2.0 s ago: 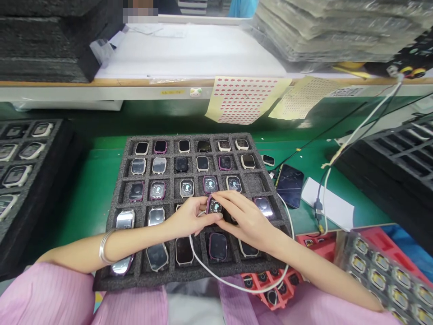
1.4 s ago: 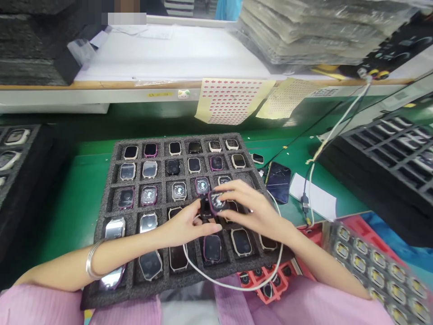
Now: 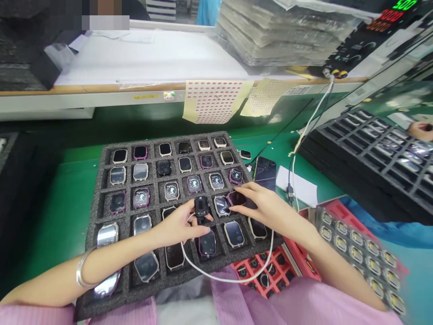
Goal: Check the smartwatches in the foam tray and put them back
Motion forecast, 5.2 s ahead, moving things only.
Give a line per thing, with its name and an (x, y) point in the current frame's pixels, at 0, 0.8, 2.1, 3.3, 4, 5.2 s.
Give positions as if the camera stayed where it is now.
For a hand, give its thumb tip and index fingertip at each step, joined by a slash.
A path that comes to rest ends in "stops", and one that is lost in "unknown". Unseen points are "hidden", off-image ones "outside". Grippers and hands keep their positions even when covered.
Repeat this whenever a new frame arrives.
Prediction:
purple smartwatch: (236, 199) (200, 206) (203, 216) (204, 229) (201, 212) (179, 170)
black charging dock with white cable: (201, 208) (198, 211) (201, 219) (201, 233) (199, 217) hidden
left hand: (211, 229)/(209, 212) (211, 215)/(208, 207) (209, 220)/(209, 213) (209, 234)/(205, 240) (211, 219)/(212, 210) unknown
right hand: (231, 207)/(231, 190) (198, 214)/(194, 195) (201, 225)/(198, 204) (215, 237)/(199, 213) (200, 225)/(195, 200) (184, 176)/(179, 157)

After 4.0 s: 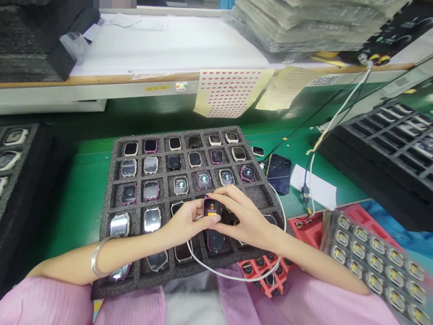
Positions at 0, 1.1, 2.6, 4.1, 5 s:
purple smartwatch: (212, 209) (200, 162) hidden hidden hidden
white smartwatch: hidden hidden (232, 213) (194, 220) (193, 225)
black charging dock with white cable: (209, 214) hidden (202, 211) (192, 220) (193, 225)
right hand: (210, 222)/(206, 197) (197, 172)/(192, 152) (228, 203)/(223, 198) (198, 226)/(188, 211) (196, 232)/(187, 213)

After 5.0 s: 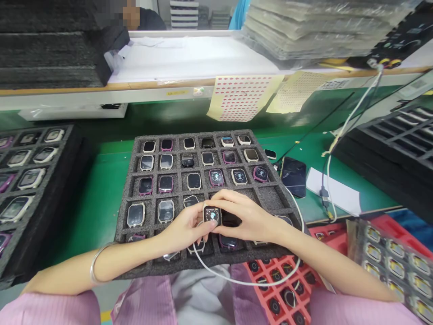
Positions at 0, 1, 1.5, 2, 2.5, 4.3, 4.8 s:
white smartwatch: (212, 217) (234, 205) (244, 199) stops
black smartwatch: hidden (222, 214) (202, 216) (198, 218) (199, 219) hidden hidden
white smartwatch: (191, 202) (191, 202) (191, 202) (191, 202) (191, 202) (189, 212) (194, 216)
black charging dock with white cable: (210, 220) (203, 223) (200, 217) (198, 220) (199, 222) (178, 227) (178, 228)
left hand: (220, 221)/(222, 210) (216, 242)/(211, 228) (213, 227)/(212, 216) (210, 225)/(208, 218) (211, 224)/(207, 221) (189, 245)/(187, 227) unknown
right hand: (214, 226)/(204, 207) (216, 221)/(219, 204) (207, 225)/(197, 206) (201, 228)/(195, 211) (201, 231)/(197, 210) (194, 220)/(188, 207) (194, 231)/(188, 213)

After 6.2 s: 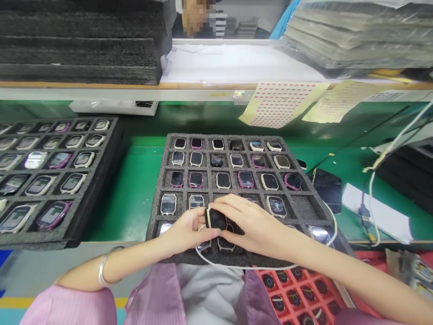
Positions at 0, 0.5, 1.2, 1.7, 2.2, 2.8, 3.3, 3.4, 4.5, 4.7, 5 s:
white smartwatch: (216, 219) (214, 218) (213, 221) (212, 222) (223, 203) stops
white smartwatch: (196, 202) (196, 202) (196, 202) (196, 202) (196, 202) (201, 194) (193, 219) (192, 220) (196, 228) (196, 228) (199, 213)
black charging dock with white cable: (212, 222) (211, 221) (211, 225) (210, 225) (194, 218) (190, 220) (189, 224) (189, 224) (193, 231) (192, 231) (188, 224)
left hand: (227, 231)/(224, 219) (224, 227)/(219, 223) (221, 224)/(220, 222) (221, 224)/(219, 221) (207, 231)/(204, 223) (198, 237)/(199, 224) (199, 229)/(200, 224) (199, 226)/(199, 225) (201, 233)/(204, 230) (200, 233)/(204, 228) (201, 246)/(201, 225)
right hand: (221, 228)/(210, 212) (216, 227)/(206, 208) (211, 232)/(206, 211) (213, 232)/(206, 212) (227, 212)/(219, 193) (200, 202)/(194, 186) (194, 230)/(184, 213) (194, 232)/(183, 213) (194, 241)/(188, 222) (194, 240)/(188, 223) (198, 224)/(190, 204)

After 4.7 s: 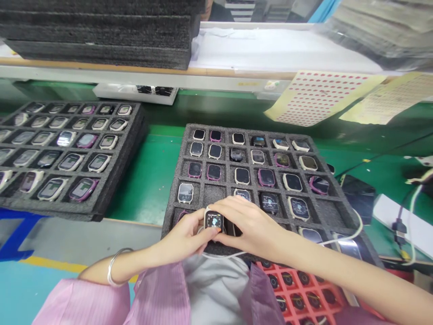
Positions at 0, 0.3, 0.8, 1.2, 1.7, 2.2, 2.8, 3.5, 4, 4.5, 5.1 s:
white smartwatch: (214, 221) (219, 207) (217, 199) (216, 194) stops
white smartwatch: (185, 192) (185, 192) (185, 192) (196, 185) (190, 213) (191, 216) (192, 217) (189, 192) stops
purple smartwatch: (182, 217) (182, 217) hidden hidden hidden hidden hidden (177, 222) (180, 229) (183, 237) (184, 223)
black charging dock with white cable: (212, 224) (208, 216) (188, 216) (182, 209) (185, 216) (185, 219) (185, 220) (169, 257) (174, 246) (178, 236) (183, 227)
left hand: (221, 226)/(223, 222) (223, 239)/(221, 219) (196, 227)/(195, 222) (192, 227)/(191, 216) (193, 217)/(195, 215) (193, 218)/(195, 217) (194, 220)/(196, 219) (176, 287)/(185, 253) (274, 238)/(275, 223) unknown
right hand: (213, 232)/(208, 215) (219, 217)/(212, 197) (186, 198)/(186, 191) (191, 195)/(186, 180) (187, 224)/(176, 206) (187, 227)/(177, 209) (188, 230)/(179, 209) (180, 227)/(184, 220) (186, 223)/(185, 233) (189, 243)/(177, 222) (191, 230)/(179, 214)

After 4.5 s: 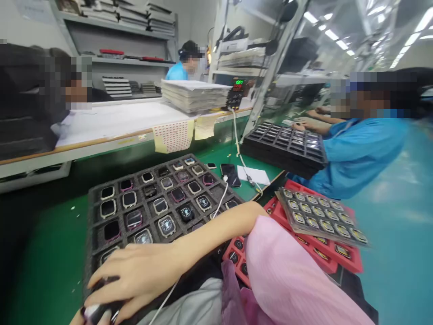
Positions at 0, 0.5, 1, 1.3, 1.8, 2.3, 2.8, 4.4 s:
purple smartwatch: (97, 311) (90, 296) (81, 310) (81, 315) (85, 319) (91, 300) stops
white smartwatch: hidden hidden hidden hidden hidden hidden (139, 255) (134, 288)
black charging dock with white cable: (95, 317) (100, 299) (93, 311) (95, 314) (101, 317) outside (106, 294) (132, 296)
right hand: (108, 309)/(87, 301) (111, 292)/(86, 289) (98, 316)/(74, 310) (97, 320)/(75, 311) outside/(77, 313) (112, 300)/(92, 287) (141, 271)/(129, 257) (145, 315)/(113, 303)

